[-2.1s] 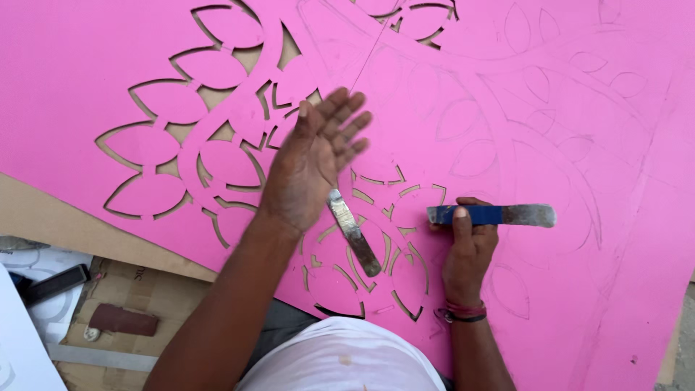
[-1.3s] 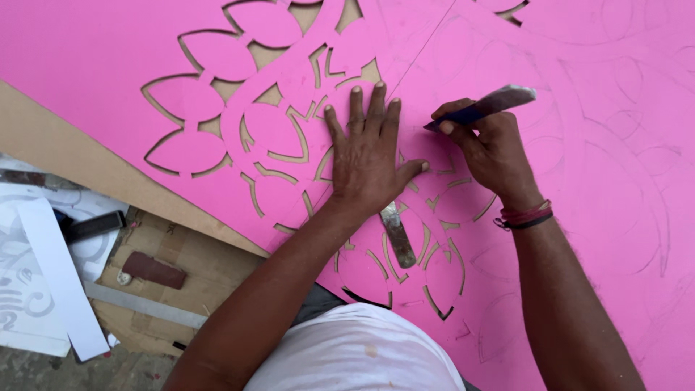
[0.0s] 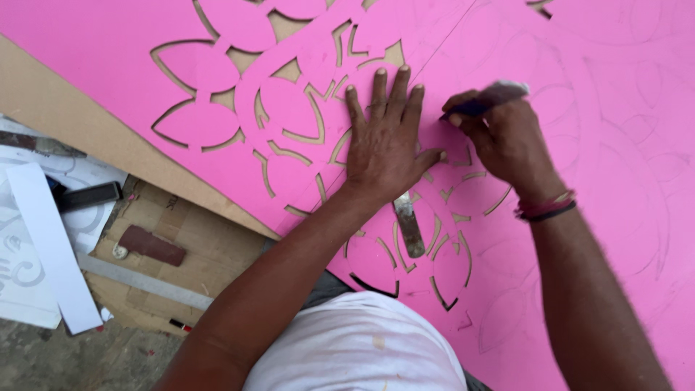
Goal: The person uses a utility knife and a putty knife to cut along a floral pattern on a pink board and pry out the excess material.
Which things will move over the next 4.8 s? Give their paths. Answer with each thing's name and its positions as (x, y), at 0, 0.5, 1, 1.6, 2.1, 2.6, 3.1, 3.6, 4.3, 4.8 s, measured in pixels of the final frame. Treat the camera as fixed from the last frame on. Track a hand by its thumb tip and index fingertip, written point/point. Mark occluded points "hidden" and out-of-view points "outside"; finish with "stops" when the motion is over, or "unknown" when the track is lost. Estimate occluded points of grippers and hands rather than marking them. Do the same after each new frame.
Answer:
metal knife with blue taped grip: (484, 102) (470, 83) (480, 85) (491, 91) (500, 94) (502, 101) (530, 99) (494, 88) (461, 78) (469, 73)
right hand: (453, 115)/(448, 105) (451, 111)/(446, 105) (455, 114)/(451, 108) (464, 118)/(467, 123) (467, 124)/(470, 125) (473, 129)/(472, 128) (483, 113)/(479, 108) (455, 110)/(453, 102) (451, 109)/(453, 103) (456, 108)/(456, 106)

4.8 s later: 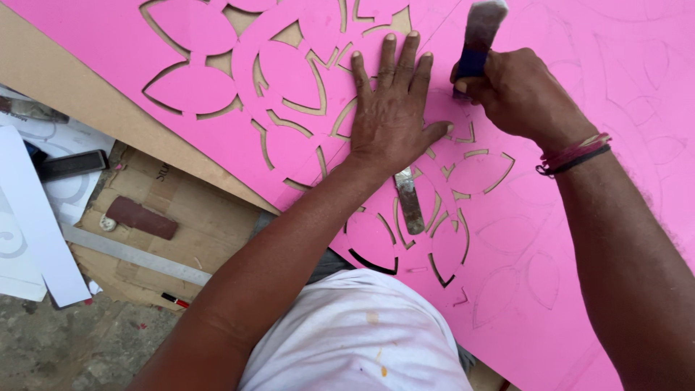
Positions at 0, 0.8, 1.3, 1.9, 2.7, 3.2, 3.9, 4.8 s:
metal knife with blue taped grip: (477, 47) (496, 68) (507, 86) (493, 57) (493, 61) (475, 49) (493, 48) (507, 64)
right hand: (462, 84)/(461, 82) (472, 98)/(478, 104) (474, 110)/(478, 113) (459, 81)/(456, 73) (460, 85)/(455, 77) (460, 79)/(459, 79) (473, 79)/(465, 80) (480, 93)/(484, 106)

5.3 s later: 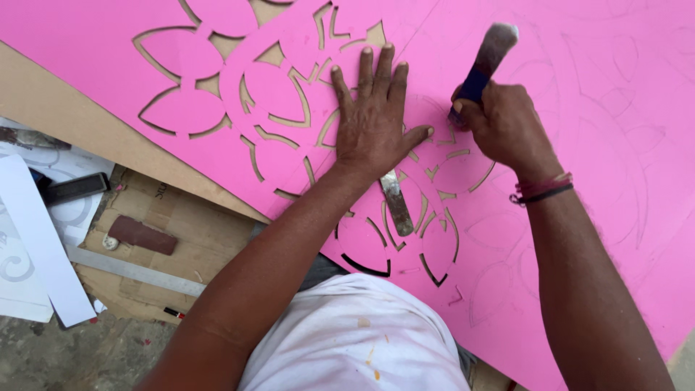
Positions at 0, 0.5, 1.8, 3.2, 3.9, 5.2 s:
metal knife with blue taped grip: (482, 72) (522, 60) (449, 48) (502, 82) (537, 127) (529, 71)
left hand: (431, 133)/(399, 61) (429, 134)/(397, 62) (432, 133)/(401, 60) (425, 134)/(414, 86) (436, 80)/(446, 77) (409, 127)/(397, 66)
right hand: (457, 102)/(464, 112) (473, 83)/(466, 86) (440, 81)/(445, 80) (461, 95)/(454, 92) (499, 119)/(492, 113) (484, 69)/(484, 65)

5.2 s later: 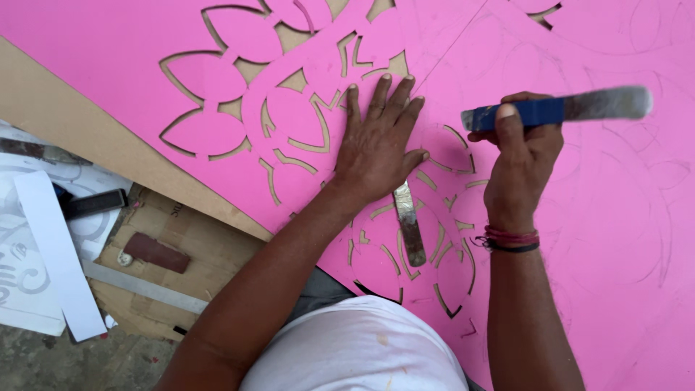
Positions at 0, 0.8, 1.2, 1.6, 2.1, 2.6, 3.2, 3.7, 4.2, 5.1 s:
metal knife with blue taped grip: (556, 111) (512, 96) (512, 96) (507, 94) (488, 84) (486, 87) (503, 107) (496, 106) (492, 83) (489, 91)
left hand: (427, 158)/(418, 97) (421, 154)/(417, 105) (419, 152)/(417, 105) (421, 153)/(418, 105) (418, 155)/(420, 106) (419, 152)/(419, 105) (417, 153)/(416, 107) (416, 147)/(418, 105) stops
right hand: (507, 107)/(508, 102) (472, 103)/(473, 98) (470, 104)/(472, 101) (466, 103)/(469, 98) (453, 102)/(457, 99) (451, 108)/(455, 107) (461, 110)/(461, 109) (457, 108)/(457, 109) (454, 100)/(456, 100) (451, 111)/(451, 112)

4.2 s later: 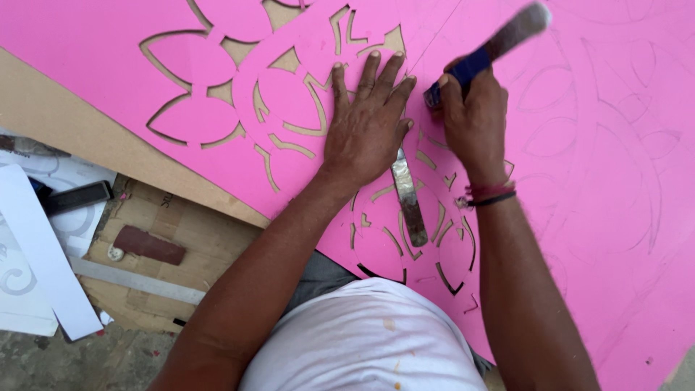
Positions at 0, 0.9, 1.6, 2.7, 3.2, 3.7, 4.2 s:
metal knife with blue taped grip: (485, 55) (482, 65) (503, 83) (455, 85) (451, 77) (455, 69) (476, 70)
right hand: (446, 75)/(448, 75) (443, 86)/(443, 88) (463, 89)/(459, 90) (441, 103)/(428, 97) (439, 101)/(430, 93) (446, 97)/(446, 92) (447, 98)/(437, 90)

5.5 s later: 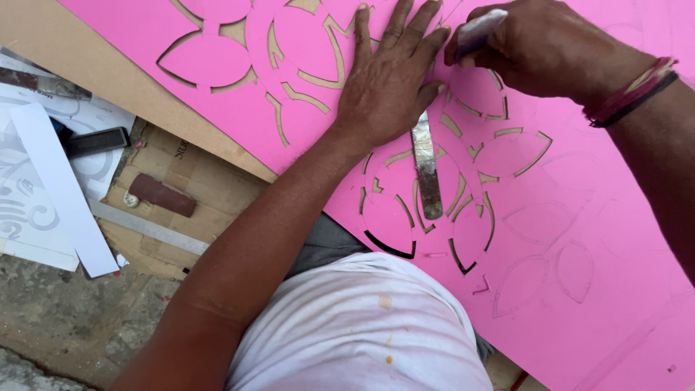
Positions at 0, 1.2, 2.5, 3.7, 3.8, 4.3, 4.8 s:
metal knife with blue taped grip: (478, 33) (546, 10) (486, 10) (533, 0) outside outside (543, 19)
right hand: (467, 62)/(456, 56) (498, 34)/(487, 29) (477, 42)/(465, 37) (484, 19)/(478, 25) (482, 19)/(478, 24) (468, 28)/(471, 30) (483, 29)/(481, 33)

